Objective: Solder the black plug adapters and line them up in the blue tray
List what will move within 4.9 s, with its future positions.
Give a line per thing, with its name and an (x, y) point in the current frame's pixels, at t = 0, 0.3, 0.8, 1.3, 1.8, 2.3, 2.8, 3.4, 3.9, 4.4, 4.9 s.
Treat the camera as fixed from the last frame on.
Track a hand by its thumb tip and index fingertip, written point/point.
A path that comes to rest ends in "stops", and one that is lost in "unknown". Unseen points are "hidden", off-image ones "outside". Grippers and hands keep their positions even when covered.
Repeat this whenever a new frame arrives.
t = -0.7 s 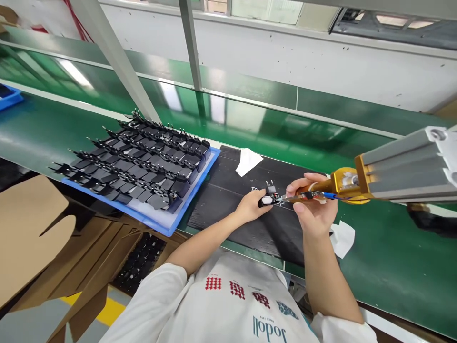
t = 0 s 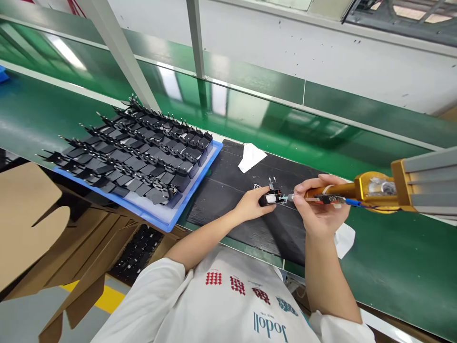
gold pneumatic dispenser gun: (375, 191) (373, 195) (373, 196) (371, 181) (388, 156) (417, 148) stops
black plug adapter: (271, 196) (270, 196) (272, 197) (263, 190) (263, 193) (262, 195) (261, 192) (240, 176) (251, 180) stops
left hand: (275, 206)/(278, 192) (276, 206)/(276, 195) (281, 209)/(279, 193) (265, 195)/(266, 178) (274, 196)/(267, 181) (273, 195)/(267, 181) (267, 191)/(265, 179) (250, 180)/(240, 167) (257, 185)/(254, 168) (253, 181)/(252, 171) (256, 181)/(255, 172)
right hand: (292, 195)/(320, 176) (282, 196)/(310, 178) (279, 198)/(305, 181) (307, 187)/(320, 169) (311, 183)/(360, 165) (270, 200)/(294, 176) (275, 193)/(289, 174) (260, 166)/(254, 164) (256, 174)/(254, 162) (262, 183)/(260, 175) (262, 181)/(260, 174)

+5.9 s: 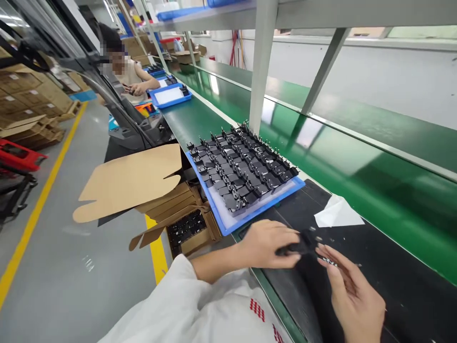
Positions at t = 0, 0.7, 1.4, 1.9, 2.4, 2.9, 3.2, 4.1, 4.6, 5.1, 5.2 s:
black plug adapter: (303, 245) (210, 190) (210, 188) (210, 187) hidden hidden hidden hidden hidden hidden hidden
black plug adapter: outside outside outside outside outside (377, 336) (391, 323) (353, 264) stops
left hand: (299, 255)/(303, 245) (211, 195)/(206, 186) (212, 192)/(206, 192) (212, 193)/(200, 191) (308, 248)/(310, 245) (353, 312)/(369, 302) (375, 328)/(372, 301) (361, 283)/(353, 263) (354, 280)/(360, 261) stops
right hand: (328, 262)/(325, 248) (362, 283)/(349, 270) unknown

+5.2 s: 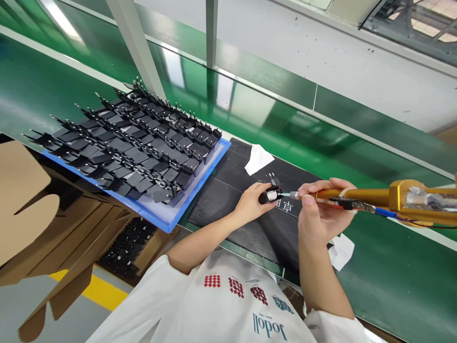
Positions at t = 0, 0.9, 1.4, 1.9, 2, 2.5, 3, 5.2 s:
gold pneumatic dispenser gun: (414, 202) hidden outside outside outside outside outside hidden
black plug adapter: (271, 193) (274, 196) (264, 194) (266, 190) (267, 190) (266, 196) (267, 196) (207, 212)
left hand: (275, 202)/(275, 187) (282, 207)/(279, 189) (272, 201)/(269, 188) (266, 194)/(271, 188) (265, 195)/(273, 183) (268, 199)/(270, 193) (270, 199)/(267, 192) (200, 201)/(205, 194)
right hand: (303, 193)/(330, 182) (293, 206)/(319, 188) (332, 213)/(338, 190) (346, 214)/(352, 197) (345, 215)/(349, 199) (346, 213)/(349, 200) (338, 214)/(347, 199) unknown

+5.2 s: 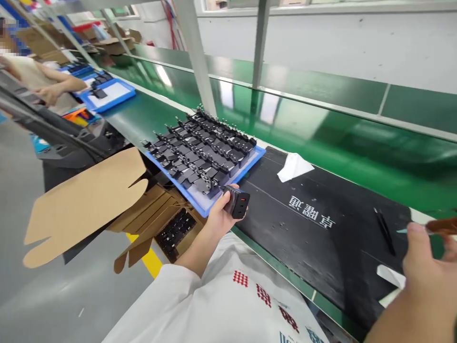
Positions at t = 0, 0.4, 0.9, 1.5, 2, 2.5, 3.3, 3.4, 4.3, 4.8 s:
black plug adapter: (236, 203) (271, 191) (293, 200) (292, 201) (292, 203) (292, 204) (295, 204) (296, 205) (184, 186) (191, 190)
black tweezers: (385, 230) (385, 230) (358, 218) (347, 248) (336, 243) (351, 242) (357, 250) (356, 248) (340, 232) (340, 232)
left hand: (231, 191)/(236, 188) (271, 180)/(272, 180) (297, 187)/(292, 190) (293, 188)/(294, 191) (295, 189)/(296, 193) (296, 190)/(296, 193) (299, 192)/(297, 197) (299, 191)/(297, 197) (190, 186)/(179, 182) (197, 196)/(185, 183)

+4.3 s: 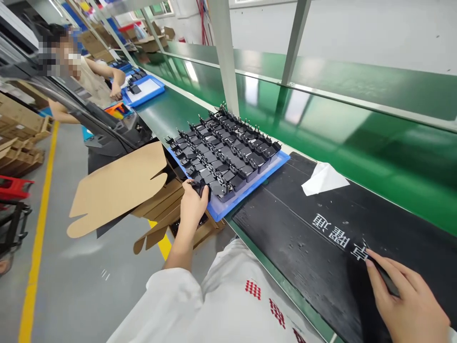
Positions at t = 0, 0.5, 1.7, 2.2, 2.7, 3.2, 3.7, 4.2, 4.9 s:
black plug adapter: hidden hidden hidden (421, 182) (386, 222) (367, 219) (349, 216) (351, 218) (355, 222)
black tweezers: (382, 273) (382, 272) (374, 261) stops
left hand: (205, 187)/(195, 181) (211, 198)/(201, 183) (212, 190)/(195, 171) (307, 224)/(312, 216) (383, 251)/(391, 194) (362, 232)/(369, 208) (356, 229)/(354, 210) (354, 229)/(358, 213) (361, 233)/(365, 215)
right hand: (369, 259)/(370, 239) (371, 257)/(368, 245) (413, 252)/(417, 232) (391, 187)/(407, 173) (366, 229)/(382, 201) unknown

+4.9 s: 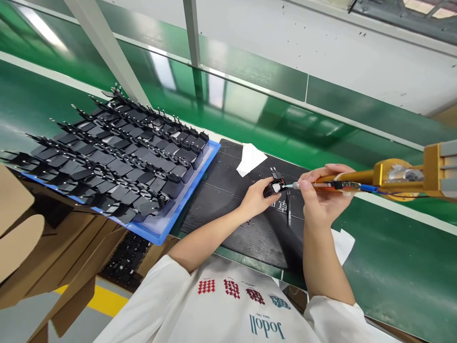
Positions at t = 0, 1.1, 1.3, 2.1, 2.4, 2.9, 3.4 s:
gold pneumatic dispenser gun: (394, 178) (394, 192) (394, 189) (383, 163) (380, 164) (372, 163) (367, 165)
left hand: (279, 194)/(279, 180) (281, 196)/(279, 184) (273, 189)/(270, 177) (270, 195)/(266, 186) (270, 190)/(273, 180) (269, 194)/(278, 179) (272, 197)/(273, 187)
right hand: (300, 179)/(324, 170) (294, 197)/(311, 176) (303, 191)/(317, 176) (331, 171)/(335, 167) (333, 171)/(335, 164) (332, 170)/(334, 164) (334, 170)/(335, 168)

